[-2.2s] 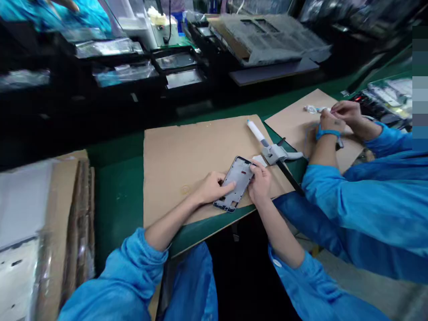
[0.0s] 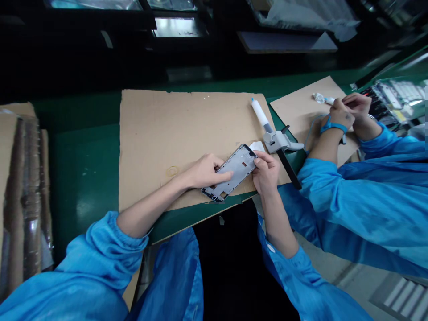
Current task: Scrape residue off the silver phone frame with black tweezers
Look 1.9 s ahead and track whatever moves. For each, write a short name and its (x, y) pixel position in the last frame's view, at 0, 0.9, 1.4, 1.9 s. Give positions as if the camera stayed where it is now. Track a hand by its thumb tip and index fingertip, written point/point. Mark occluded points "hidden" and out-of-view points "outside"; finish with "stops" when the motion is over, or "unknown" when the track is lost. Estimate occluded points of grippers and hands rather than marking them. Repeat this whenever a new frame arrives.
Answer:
silver phone frame: (229, 173) (229, 173) (226, 167) (200, 164)
left hand: (233, 176)/(216, 179) (233, 176)/(216, 179) (235, 168)/(214, 173) (206, 153)/(198, 152)
right hand: (252, 158)/(249, 155) (252, 157)/(248, 154) (255, 145)/(245, 146) (244, 137)/(237, 136)

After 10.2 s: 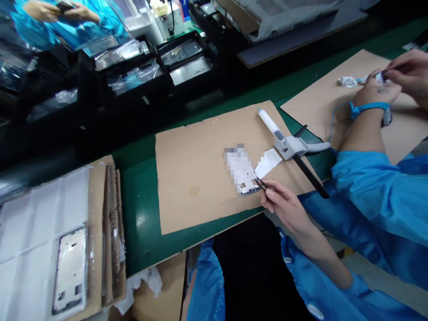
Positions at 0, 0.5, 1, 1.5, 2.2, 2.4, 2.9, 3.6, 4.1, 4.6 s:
silver phone frame: (241, 169) (241, 169) (233, 182) (226, 183) (226, 176) stops
black tweezers: (262, 185) (257, 191) (276, 176) (272, 164) (267, 173) (266, 173) (265, 173) (265, 173) (264, 173) (263, 168)
right hand: (265, 190)/(257, 184) (257, 197)/(254, 192) (270, 179)/(271, 175) (262, 160)/(262, 158) (251, 175)/(260, 171) (251, 175)/(259, 172) (250, 175)/(258, 171) (251, 175)/(259, 172) (250, 177)/(256, 172) (250, 175)/(250, 171)

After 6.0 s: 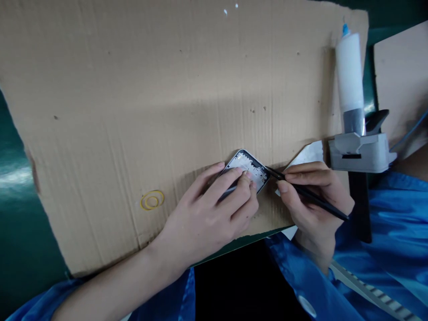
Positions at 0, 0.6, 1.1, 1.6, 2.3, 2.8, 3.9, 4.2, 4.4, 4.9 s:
black tweezers: (307, 193) (305, 191) (308, 193) (306, 192) (300, 198) (301, 200) (310, 198) (310, 198) (308, 198) (304, 201)
right hand: (274, 185)/(284, 185) (273, 184)/(282, 183) (276, 183)/(284, 186) (275, 186)/(285, 186) (275, 189)/(282, 190) (276, 191)/(279, 191) (276, 189)/(290, 192) (274, 189)/(287, 191) stops

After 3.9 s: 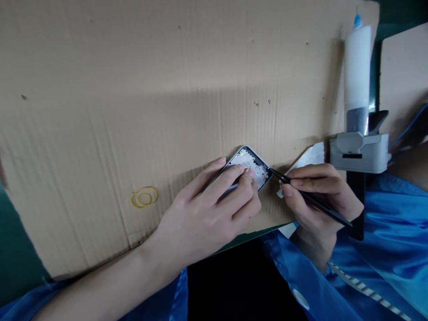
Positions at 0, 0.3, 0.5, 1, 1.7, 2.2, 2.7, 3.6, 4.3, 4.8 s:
silver phone frame: (233, 183) (233, 183) (233, 183) (233, 183) (233, 184) (232, 188) (235, 190) (234, 188) (237, 192) (237, 194)
black tweezers: (311, 198) (310, 198) (308, 197) (304, 201) (311, 207) (319, 215) (317, 209) (315, 200) (308, 212) (303, 216)
left hand: (249, 203)/(253, 189) (247, 203)/(252, 189) (246, 202)/(252, 189) (248, 203)/(252, 190) (250, 203)/(254, 185) (254, 208)/(254, 211) (222, 171)/(227, 151) (240, 186)/(244, 173) (243, 203)/(250, 202) (247, 206)/(257, 205)
right hand: (275, 187)/(291, 191) (274, 187)/(287, 190) (274, 188)/(287, 188) (272, 189)/(286, 190) (276, 198)/(288, 195) (288, 216)/(294, 209) unknown

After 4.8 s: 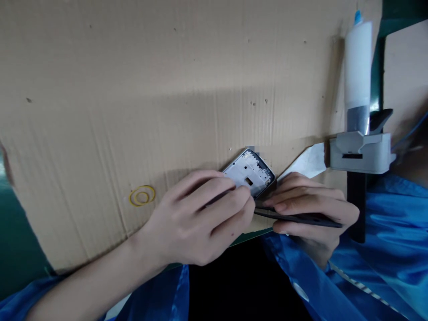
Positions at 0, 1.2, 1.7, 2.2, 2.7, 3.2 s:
black tweezers: (298, 217) (315, 205) (315, 206) (313, 206) (311, 206) (315, 210)
left hand: (242, 206)/(252, 205) (242, 213)/(258, 192) stops
right hand: (267, 229)/(274, 211) (279, 196)/(298, 197) (280, 196)/(297, 200) unknown

